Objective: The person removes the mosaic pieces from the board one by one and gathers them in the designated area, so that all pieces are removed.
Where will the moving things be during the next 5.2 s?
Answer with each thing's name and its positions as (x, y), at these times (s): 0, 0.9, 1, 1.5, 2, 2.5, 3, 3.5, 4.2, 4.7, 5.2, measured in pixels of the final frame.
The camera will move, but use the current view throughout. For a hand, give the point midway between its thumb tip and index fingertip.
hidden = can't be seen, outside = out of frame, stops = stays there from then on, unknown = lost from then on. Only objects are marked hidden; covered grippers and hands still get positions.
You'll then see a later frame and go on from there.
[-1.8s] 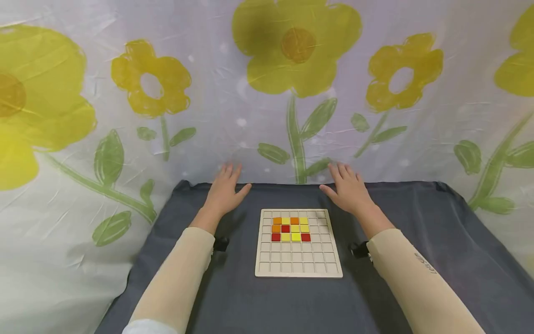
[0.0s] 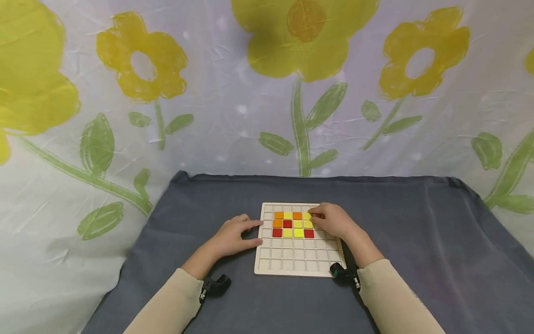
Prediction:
yellow mosaic tile: (307, 215) (306, 215) (306, 213) (309, 206) (321, 198) (335, 193) (341, 199) (345, 209) (345, 217) stops
right hand: (302, 214) (300, 212) (300, 211) (304, 205) (316, 198) (329, 193) (335, 198) (339, 207) (340, 216) (340, 214) (337, 200)

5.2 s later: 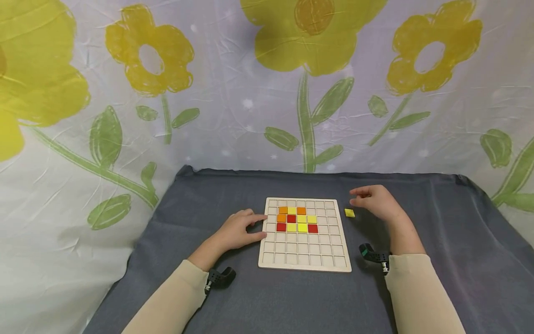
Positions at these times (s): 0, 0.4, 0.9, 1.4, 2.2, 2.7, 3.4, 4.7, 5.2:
orange mosaic tile: (301, 211) (301, 211) (301, 211) (301, 211) (301, 211) (301, 210) (301, 208) (324, 188) (337, 185)
right hand: (342, 196) (336, 187) (314, 189) (297, 202) (297, 210) (296, 209) (296, 207) (321, 188) (332, 185)

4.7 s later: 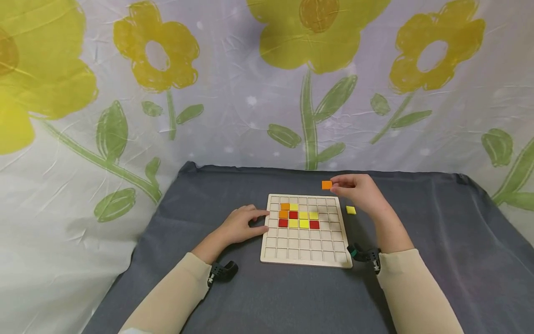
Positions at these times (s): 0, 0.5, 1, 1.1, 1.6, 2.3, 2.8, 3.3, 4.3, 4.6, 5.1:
orange mosaic tile: (326, 185) (339, 182) (361, 181) (365, 182) (370, 194) (366, 208) stops
right hand: (323, 185) (334, 182) (356, 181) (359, 182) (364, 193) (362, 207) (362, 208) (359, 193) (320, 188) (306, 194) (289, 207)

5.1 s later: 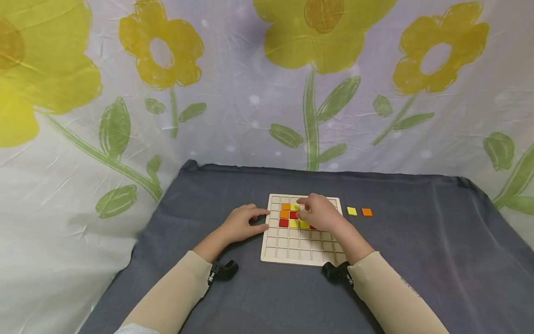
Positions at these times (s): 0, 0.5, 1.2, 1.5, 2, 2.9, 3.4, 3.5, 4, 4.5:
yellow mosaic tile: (295, 207) (294, 207) (294, 206) (294, 206) (302, 197) (332, 180) (352, 179) (356, 178) (371, 183) (382, 192)
right hand: (290, 207) (289, 208) (288, 205) (289, 205) (298, 197) (327, 180) (347, 178) (351, 178) (364, 182) (375, 190)

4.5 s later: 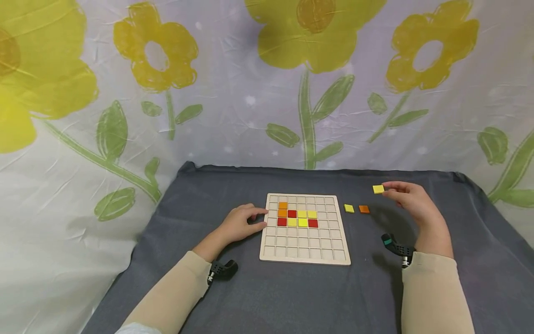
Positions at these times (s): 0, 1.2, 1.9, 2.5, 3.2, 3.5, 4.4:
yellow mosaic tile: (378, 189) (382, 209) stops
right hand: (372, 188) (378, 207) (368, 184) (349, 170) (316, 176) (299, 183) (279, 205)

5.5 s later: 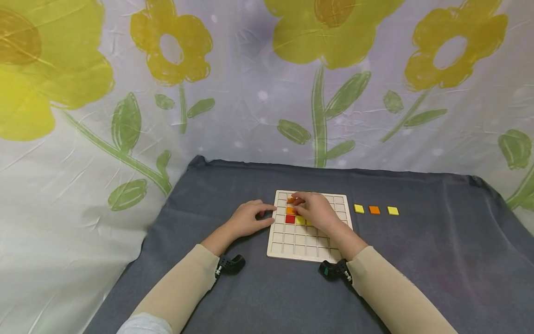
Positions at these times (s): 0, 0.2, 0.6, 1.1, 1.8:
right hand: (285, 201) (286, 201) (288, 201) (286, 199) (296, 200)

